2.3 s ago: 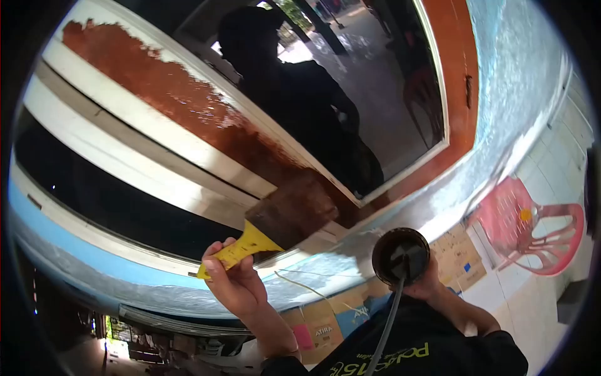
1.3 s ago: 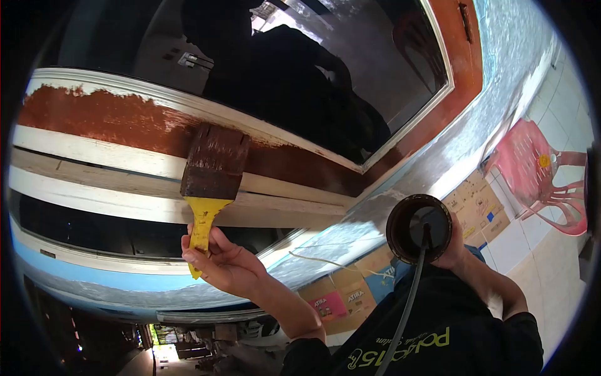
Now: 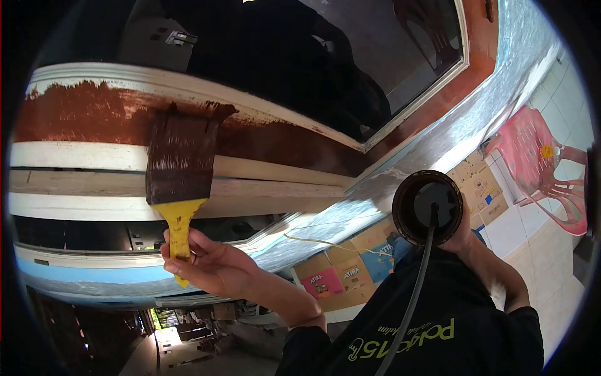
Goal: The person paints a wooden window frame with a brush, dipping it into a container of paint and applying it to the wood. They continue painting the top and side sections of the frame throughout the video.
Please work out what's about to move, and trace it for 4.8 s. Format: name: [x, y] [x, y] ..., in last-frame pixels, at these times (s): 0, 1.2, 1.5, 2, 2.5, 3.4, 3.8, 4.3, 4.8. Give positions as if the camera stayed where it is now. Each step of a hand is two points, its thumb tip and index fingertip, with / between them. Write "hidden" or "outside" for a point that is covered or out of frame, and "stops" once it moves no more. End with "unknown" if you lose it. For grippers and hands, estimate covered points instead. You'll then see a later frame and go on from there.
yellow-handled paintbrush: [178, 194] [198, 186] [199, 183] [200, 179] [196, 181] [200, 183] [198, 185] [198, 189] [207, 183]
left hand: [167, 271]/[163, 239] [179, 264]/[177, 232] unknown

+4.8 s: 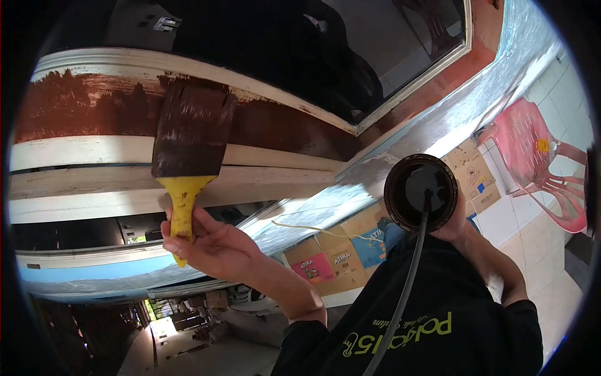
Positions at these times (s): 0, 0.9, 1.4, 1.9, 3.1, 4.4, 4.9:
yellow-handled paintbrush: [186, 171] [191, 167] [190, 176] [191, 171] [196, 172] [202, 181] [204, 171]
left hand: [166, 255]/[164, 220] [171, 255]/[168, 218] [174, 263]/[170, 225] [172, 261]/[169, 223] [177, 257]/[174, 223] [188, 263]/[182, 230] [186, 258]/[180, 221]

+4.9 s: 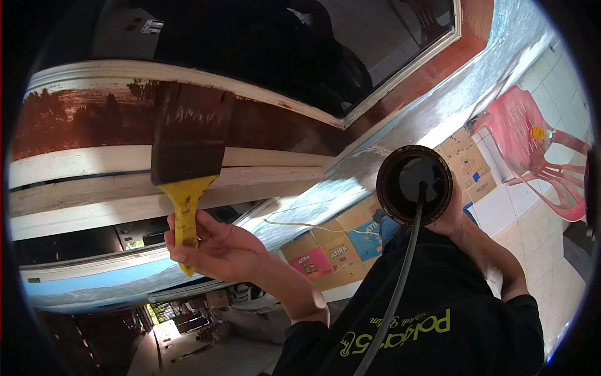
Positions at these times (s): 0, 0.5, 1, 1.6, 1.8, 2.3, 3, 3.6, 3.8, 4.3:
yellow-handled paintbrush: [186, 175] [186, 176] [190, 182] [192, 182] [197, 173] [206, 171] [211, 173] [207, 169] [201, 179] [209, 180]
left hand: [173, 265]/[165, 227] [170, 262]/[165, 228] [177, 264]/[170, 229] [177, 264]/[171, 232] [179, 256]/[174, 223] [185, 255]/[181, 223] [190, 253]/[185, 221] [188, 253]/[183, 221] [189, 263]/[182, 230] [199, 271]/[187, 238]

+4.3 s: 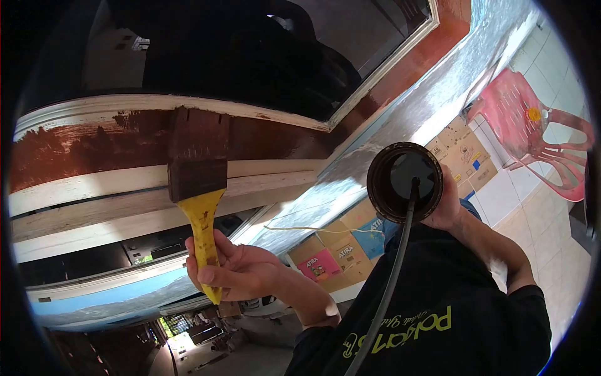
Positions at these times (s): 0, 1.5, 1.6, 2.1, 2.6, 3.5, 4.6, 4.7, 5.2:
yellow-handled paintbrush: [199, 195] [215, 200] [216, 199] [177, 223] [179, 205] [183, 203] [166, 232] [167, 218] [161, 222]
left hand: [195, 279]/[184, 250] [220, 284]/[204, 261] [220, 281]/[205, 258] [183, 299]/[175, 267] [183, 286]/[174, 255] [183, 284]/[176, 252] [172, 310]/[164, 276] [169, 302]/[163, 263] [162, 296]/[158, 264]

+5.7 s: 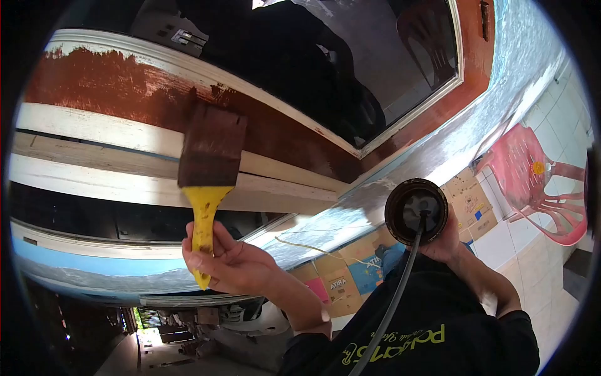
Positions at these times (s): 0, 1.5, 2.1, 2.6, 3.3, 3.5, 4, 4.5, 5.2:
yellow-handled paintbrush: [208, 187] [189, 197] [198, 200] [209, 198] [206, 204] [213, 196] [208, 205] [211, 189] [219, 210]
left hand: [187, 263]/[185, 232] [179, 266]/[175, 240] [182, 268]/[182, 237] [188, 266]/[190, 238] [185, 275]/[185, 244] [191, 262]/[190, 234] [188, 272]/[188, 243] [185, 267]/[186, 236] [194, 274]/[193, 250]

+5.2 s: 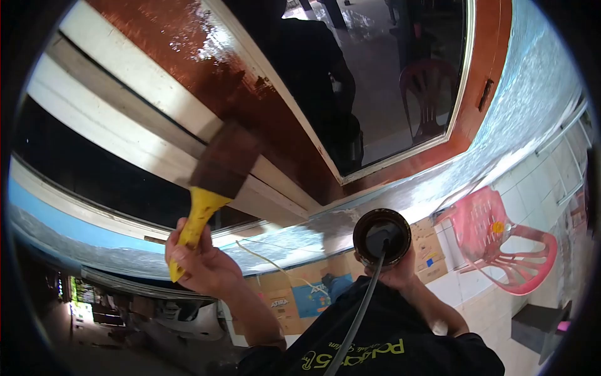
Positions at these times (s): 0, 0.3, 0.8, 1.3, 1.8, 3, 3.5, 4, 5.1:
yellow-handled paintbrush: [210, 196] [231, 189] [220, 194] [226, 190] [216, 191] [364, 247] [357, 251] stops
open paint can: [382, 239] [386, 238] [383, 240] [383, 239] [384, 239] [386, 238] [384, 239] [381, 242] [374, 249]
left hand: [169, 254]/[171, 229] [195, 242]/[195, 220] [185, 246]/[188, 226] [189, 246]/[191, 225] [179, 248]/[181, 226] [333, 266]/[325, 249] [328, 265]/[320, 252] [330, 257]/[324, 247] [335, 265]/[341, 246]

